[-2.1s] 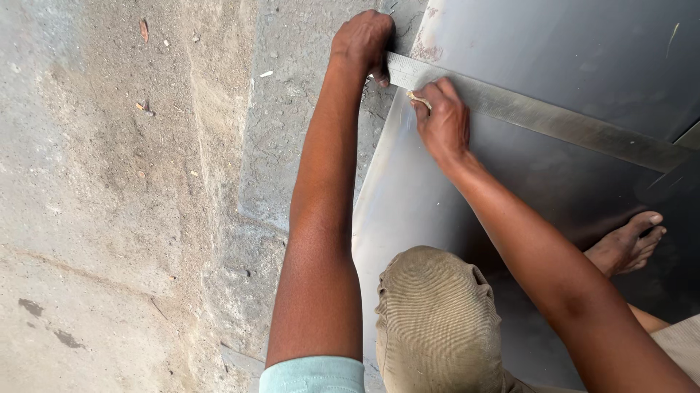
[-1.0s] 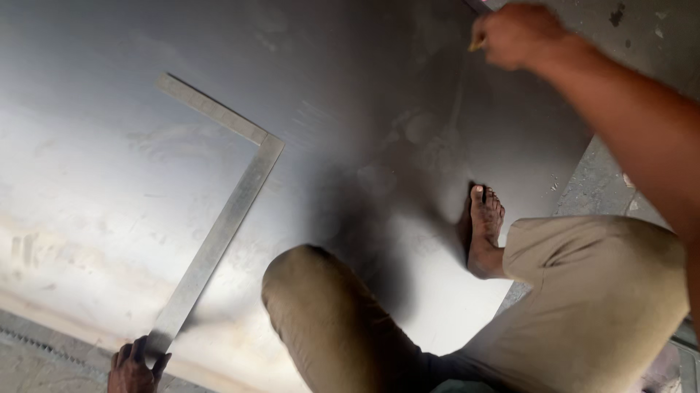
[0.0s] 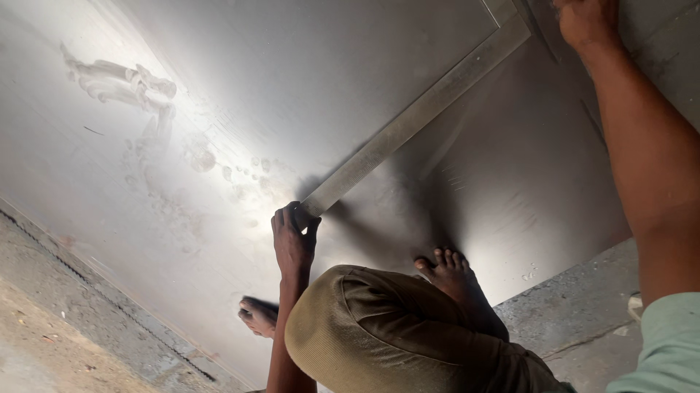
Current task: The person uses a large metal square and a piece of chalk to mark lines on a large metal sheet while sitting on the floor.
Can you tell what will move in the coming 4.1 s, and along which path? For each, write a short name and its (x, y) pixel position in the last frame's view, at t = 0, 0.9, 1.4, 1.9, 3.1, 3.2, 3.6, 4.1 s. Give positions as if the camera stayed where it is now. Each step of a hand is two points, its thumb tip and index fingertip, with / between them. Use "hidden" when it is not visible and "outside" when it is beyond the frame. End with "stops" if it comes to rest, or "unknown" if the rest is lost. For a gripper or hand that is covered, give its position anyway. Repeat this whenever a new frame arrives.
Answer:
large L-shaped metal square: (429, 106) (432, 92) (428, 88) (441, 67) (438, 71) (437, 71) (433, 66) (437, 61)
small yellowish chalk piece: hidden outside outside hidden (370, 148) (370, 148) stops
left hand: (317, 219)/(296, 202) (327, 199)/(303, 188) (327, 201)/(305, 191) (337, 171)/(311, 162) (345, 169)/(317, 156) stops

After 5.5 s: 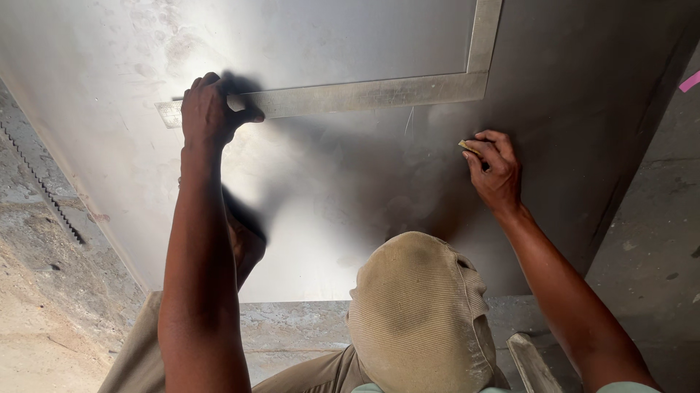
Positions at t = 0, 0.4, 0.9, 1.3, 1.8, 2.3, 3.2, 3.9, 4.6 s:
small yellowish chalk piece: (468, 146) (471, 146) (451, 130) (415, 118) (410, 119) (404, 120) (393, 122) (387, 125) (378, 129)
right hand: (467, 149)/(469, 142) (466, 148)/(470, 138) (446, 135)/(449, 124) (413, 123)/(414, 114) (423, 149)/(421, 150) (406, 123)/(405, 117) (393, 125)/(392, 116) (387, 135)/(385, 128) (387, 143)/(383, 145)

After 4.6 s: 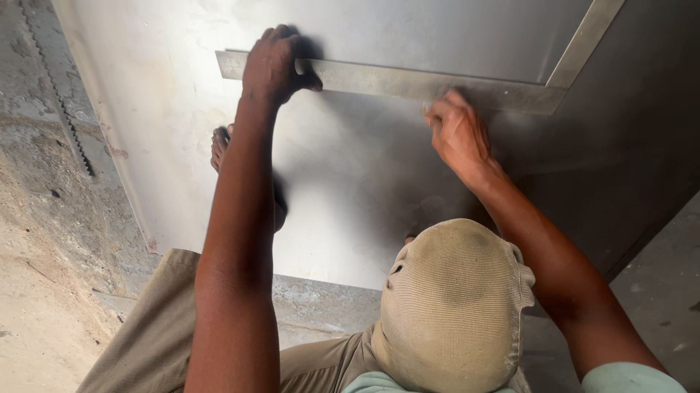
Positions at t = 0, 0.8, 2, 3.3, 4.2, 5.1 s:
large L-shaped metal square: (407, 84) (410, 79) (414, 75) (434, 67) (367, 73) (357, 73)
small yellowish chalk piece: (427, 111) (414, 99) hidden (406, 136) (453, 117) (489, 125)
left hand: (316, 80)/(310, 54) (316, 78)/(308, 51) (317, 75)/(311, 46) (323, 82)/(298, 40) (171, 63)/(146, 17) (165, 47)/(171, 18)
right hand: (433, 127)/(428, 129) (421, 102)/(418, 101) (404, 154)/(398, 157) (416, 144)/(417, 143) (455, 123)/(468, 118) (482, 125)/(489, 119)

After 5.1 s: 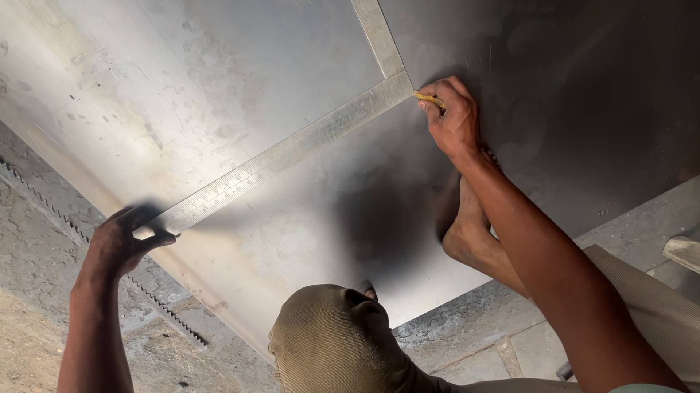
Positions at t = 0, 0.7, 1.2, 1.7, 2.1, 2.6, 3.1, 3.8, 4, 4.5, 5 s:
large L-shaped metal square: (304, 143) (296, 141) (299, 142) (296, 140) (315, 120) (287, 103) (293, 98) (289, 98) (287, 98) (290, 104) (300, 76)
small yellowish chalk piece: (428, 98) (428, 89) (391, 114) (384, 121) (307, 163) (247, 185) (237, 178) (238, 173) (238, 172) (330, 52) outside
left hand: (173, 243)/(165, 222) (170, 239)/(163, 219) (175, 237)/(168, 215) (176, 231)/(167, 211) (200, 202)/(184, 191) (211, 198)/(190, 184) (216, 191)/(194, 174) (213, 189)/(189, 172) (214, 191)/(191, 173) (211, 192)/(189, 175) (209, 189)/(177, 172)
right hand: (423, 102)/(422, 94) (425, 93)/(421, 88) (396, 133)/(393, 132) (389, 125)/(391, 112) (317, 166)/(314, 163) (252, 188)/(242, 186) (241, 179)/(232, 176) (304, 197)/(300, 199) (243, 174)/(235, 172) (284, 174)/(283, 178) outside

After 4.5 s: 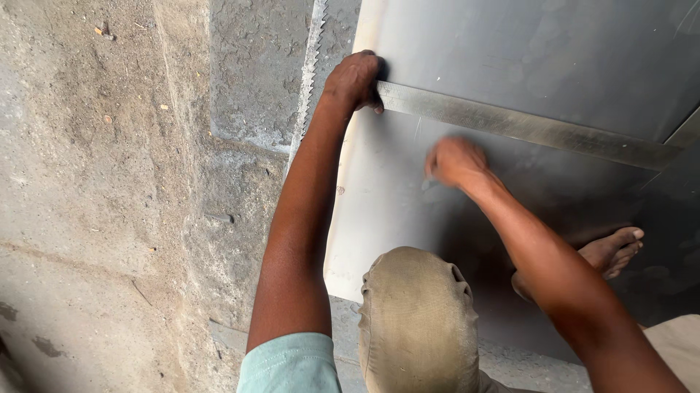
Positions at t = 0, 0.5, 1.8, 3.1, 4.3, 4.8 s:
large L-shaped metal square: (525, 127) (530, 116) (308, 117) (321, 89) (327, 88) (315, 83)
small yellowish chalk piece: (572, 127) outside (496, 230) hidden (370, 126) (374, 227)
left hand: (376, 108)/(377, 80) (379, 106)/(375, 69) (292, 127)/(272, 97) (314, 96)/(295, 69) (315, 96)/(296, 67) (306, 92)/(284, 64)
right hand: (439, 156)/(433, 158) (689, 133)/outside (492, 229)/(494, 218) (375, 150)/(374, 152) (373, 131)/(374, 127) (381, 226)/(376, 222)

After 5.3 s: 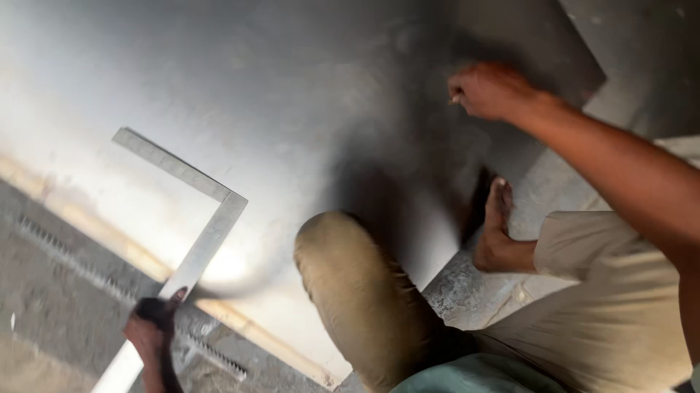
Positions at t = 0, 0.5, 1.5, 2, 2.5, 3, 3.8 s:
large L-shaped metal square: (188, 273) (340, 169) (470, 93) (469, 85) (485, 65) stops
small yellowish chalk piece: (453, 99) (540, 67) (528, 19) outside (440, 141) (441, 136) hidden
left hand: (187, 290)/(172, 305) (269, 264)/(253, 247) (416, 187)/(393, 179) (425, 186)/(404, 186) (412, 171)/(389, 164) stops
right hand: (456, 95)/(455, 95) (545, 68)/(545, 69) (531, 17)/(531, 19) outside (447, 140)/(443, 139) (445, 137)/(440, 135) (467, 146)/(464, 148)

